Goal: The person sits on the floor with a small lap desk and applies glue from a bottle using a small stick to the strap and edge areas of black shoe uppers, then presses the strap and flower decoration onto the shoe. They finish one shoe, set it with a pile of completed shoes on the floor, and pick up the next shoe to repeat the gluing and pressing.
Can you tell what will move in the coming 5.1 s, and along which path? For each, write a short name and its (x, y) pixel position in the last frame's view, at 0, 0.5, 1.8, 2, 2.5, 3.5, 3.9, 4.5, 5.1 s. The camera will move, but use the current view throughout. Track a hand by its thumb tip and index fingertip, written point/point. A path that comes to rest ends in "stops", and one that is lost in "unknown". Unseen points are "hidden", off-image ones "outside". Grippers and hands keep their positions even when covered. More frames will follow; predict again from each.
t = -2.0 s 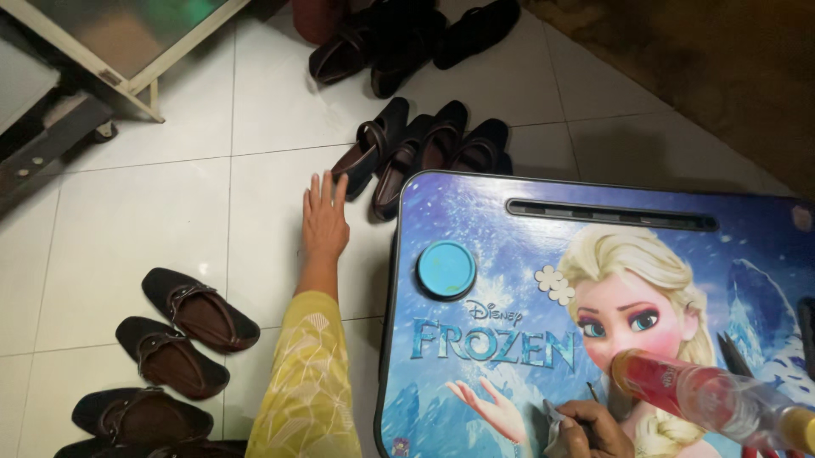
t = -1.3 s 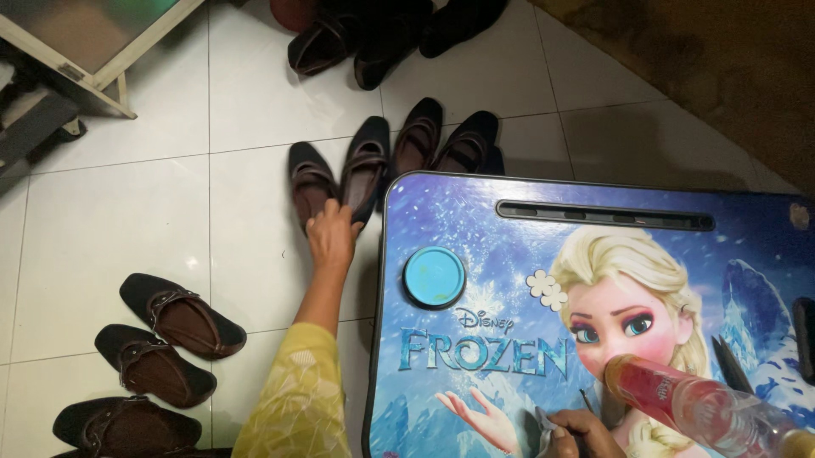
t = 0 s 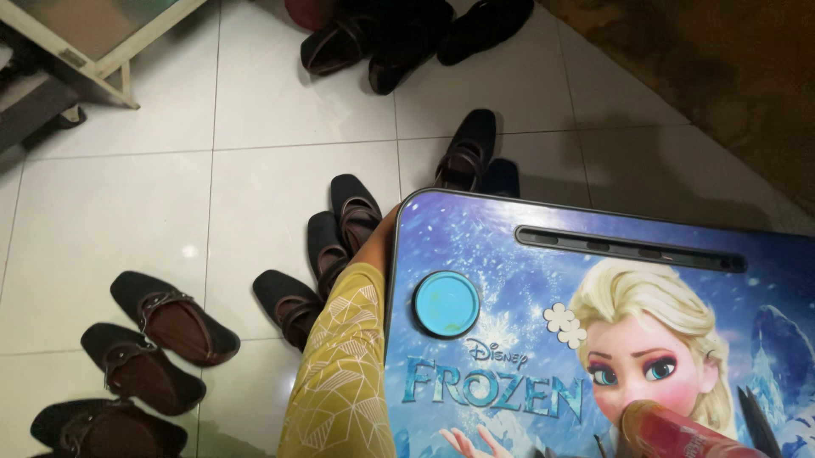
black shoe with brown strap: (502, 179) (502, 179) (502, 179) (502, 179) (502, 179) (441, 109) (305, 160) outside outside
black shoe with brown strap: (465, 155) (342, 117) (316, 239) (333, 293) (345, 293) stops
plastic bottle with red label and yellow cap: (675, 435) (675, 435) (675, 435) (675, 435) (675, 435) (675, 435) (675, 435) (675, 435) outside
left hand: (474, 203)/(461, 197) (341, 129)/(346, 124) (300, 267)/(303, 254) (337, 309)/(291, 287) (496, 209)/(524, 178) (442, 125)/(448, 103) (236, 188)/(250, 155) outside outside
right hand: (563, 429)/(564, 422) (560, 439)/(560, 429) outside outside (591, 380)/(593, 371) outside/(575, 453) outside outside outside

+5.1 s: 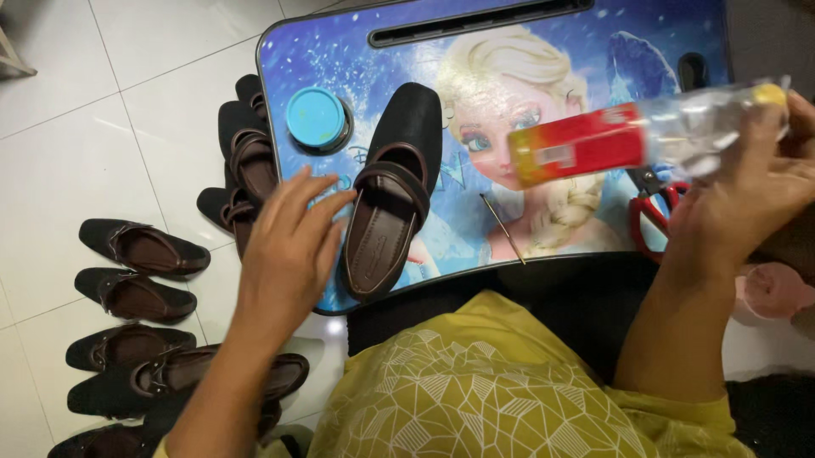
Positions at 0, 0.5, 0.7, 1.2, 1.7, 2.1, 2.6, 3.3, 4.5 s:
black shoe with brown strap: (392, 191) (391, 203) (402, 217) (410, 244) (406, 272) (414, 292) (391, 291) (411, 304) (415, 274)
plastic bottle with red label and yellow cap: (643, 135) (654, 139) (596, 145) stops
small pale grey cloth: (751, 127) (762, 141) (671, 118) (451, 185) (417, 213) (390, 235) (435, 234) (432, 265) (435, 273)
left hand: (342, 230)/(351, 198) (411, 284)/(410, 238) (407, 286)/(391, 260) (420, 212)/(393, 156) (359, 224)/(404, 189) (377, 237)/(403, 222) (347, 233)/(410, 215) (383, 326)/(423, 237) (376, 268)/(422, 227)
right hand: (756, 109)/(769, 99) (744, 136)/(744, 128) (652, 137)/(686, 117) (479, 211)/(472, 188) (410, 223)/(400, 206) (399, 240)/(389, 228) (441, 233)/(435, 224) (433, 287)/(429, 274) (420, 292)/(404, 284)

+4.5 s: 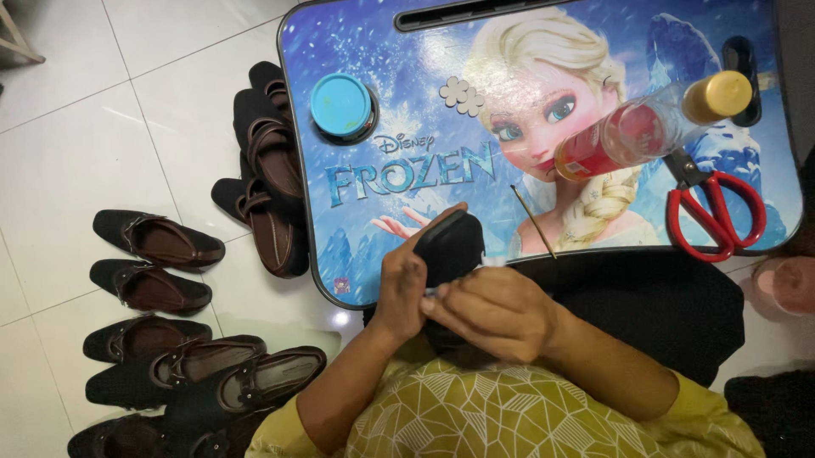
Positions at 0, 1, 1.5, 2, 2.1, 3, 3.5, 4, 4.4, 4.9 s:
black shoe with brown strap: (451, 270) (456, 251) (463, 263) (459, 265) (459, 263) (438, 263) (434, 247) (416, 225) (406, 162) (423, 174)
small pale grey cloth: (476, 270) (430, 272) (499, 152) (438, 233) (446, 231) (514, 220) (474, 188) (435, 255) (477, 268) (426, 217)
left hand: (414, 264)/(455, 221) (429, 169)/(471, 175) (442, 182)/(473, 183) (440, 181)/(471, 180) (440, 180)/(470, 179) (368, 209)/(397, 204) (407, 275)/(401, 247) (414, 226)/(444, 227) (389, 200)/(383, 183) (379, 212)/(379, 183)
right hand: (459, 289)/(446, 281) (457, 258)/(449, 243) (490, 185)/(487, 175) (463, 222)/(463, 211) (477, 208)/(474, 198) (518, 222)/(511, 209) (466, 172)/(462, 159) (445, 256)/(433, 245) (476, 256)/(468, 240) (423, 309)/(426, 233)

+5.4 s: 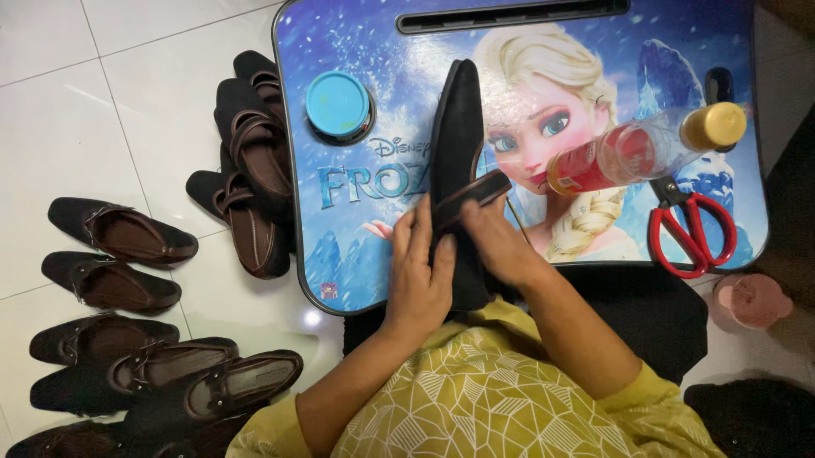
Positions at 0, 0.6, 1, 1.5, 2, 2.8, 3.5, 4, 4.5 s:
black shoe with brown strap: (460, 184) (436, 180) (447, 184) (447, 177) (512, 188) (447, 144) (460, 163) (398, 186) (425, 187)
small pale grey cloth: (444, 229) (462, 234) (473, 237) hidden hidden (510, 277) (456, 215) (687, 207) (764, 154)
left hand: (449, 239)/(424, 196) (419, 233)/(406, 203) (436, 231)/(417, 198) (410, 239)/(410, 197) (438, 248)/(443, 208) (398, 215)/(393, 172) (412, 229)/(400, 185) (362, 224)/(373, 203) (393, 216)/(396, 196)
right hand: (466, 206)/(454, 188) (449, 230)/(439, 210) (482, 259)/(463, 239) (457, 270)/(453, 251) (483, 266)/(481, 248) (502, 294)/(509, 287) (469, 202)/(470, 195) (735, 230)/(736, 205) (767, 160)/(797, 145)

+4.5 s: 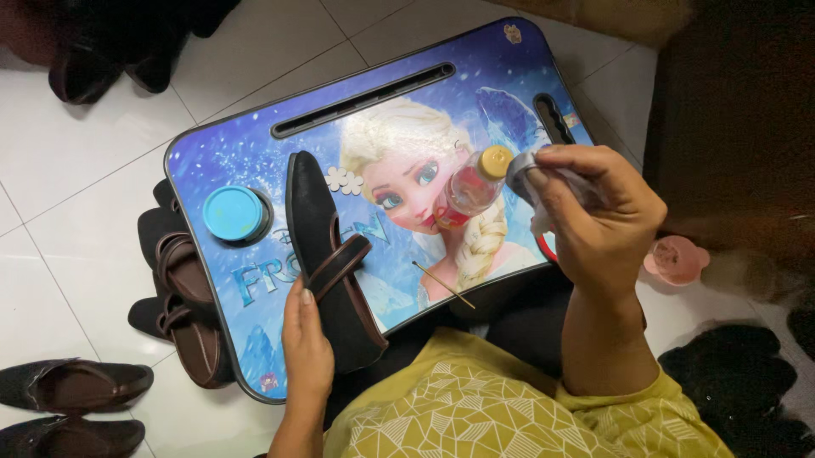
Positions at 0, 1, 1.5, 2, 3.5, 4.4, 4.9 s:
black shoe with brown strap: (331, 261) (313, 263) (371, 224) (383, 241) (335, 252) (329, 240) (343, 239)
plastic bottle with red label and yellow cap: (471, 190) (485, 214) (488, 162) (478, 147) stops
small pale grey cloth: (532, 176) (537, 202) (539, 154) (390, 288) (411, 317) (432, 300) (425, 326)
left hand: (304, 296)/(310, 275) (302, 298)/(317, 271) (383, 295)/(329, 238) (381, 312)/(343, 249) (347, 314)/(295, 266) (336, 295)/(289, 254) (325, 263)/(352, 237)
right hand: (538, 179)/(547, 164) (563, 165)/(548, 161) (526, 168)/(538, 149) (408, 304)/(383, 286) (402, 307)/(391, 297) (412, 309)/(404, 302) (417, 330)/(405, 330)

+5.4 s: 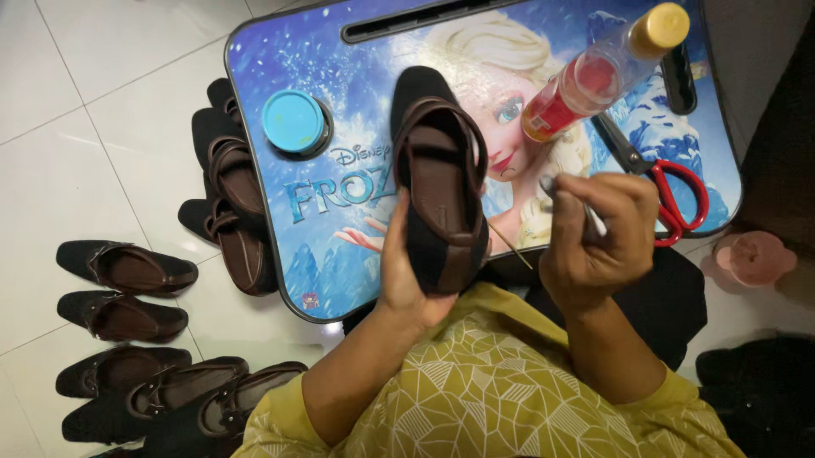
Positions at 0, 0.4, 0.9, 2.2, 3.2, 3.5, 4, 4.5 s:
black shoe with brown strap: (438, 181) (440, 183) (448, 184) (442, 228) (445, 237) stops
small pale grey cloth: (567, 201) (474, 247) (482, 247) (565, 197) stops
thin glue stick: (511, 247) hidden hidden (489, 256) (468, 260) (465, 259) (456, 279) (462, 275)
left hand: (405, 192)/(458, 178) (415, 200)/(464, 191) (389, 218)/(434, 203) (419, 291)/(395, 228) (426, 293)/(403, 234) stops
right hand: (549, 198)/(556, 194) (455, 264)/(449, 255) (480, 242)/(479, 232) (513, 264)/(520, 257) (494, 269)/(498, 258) (487, 269)/(485, 259) (479, 284)/(478, 276) (488, 284)/(486, 272)

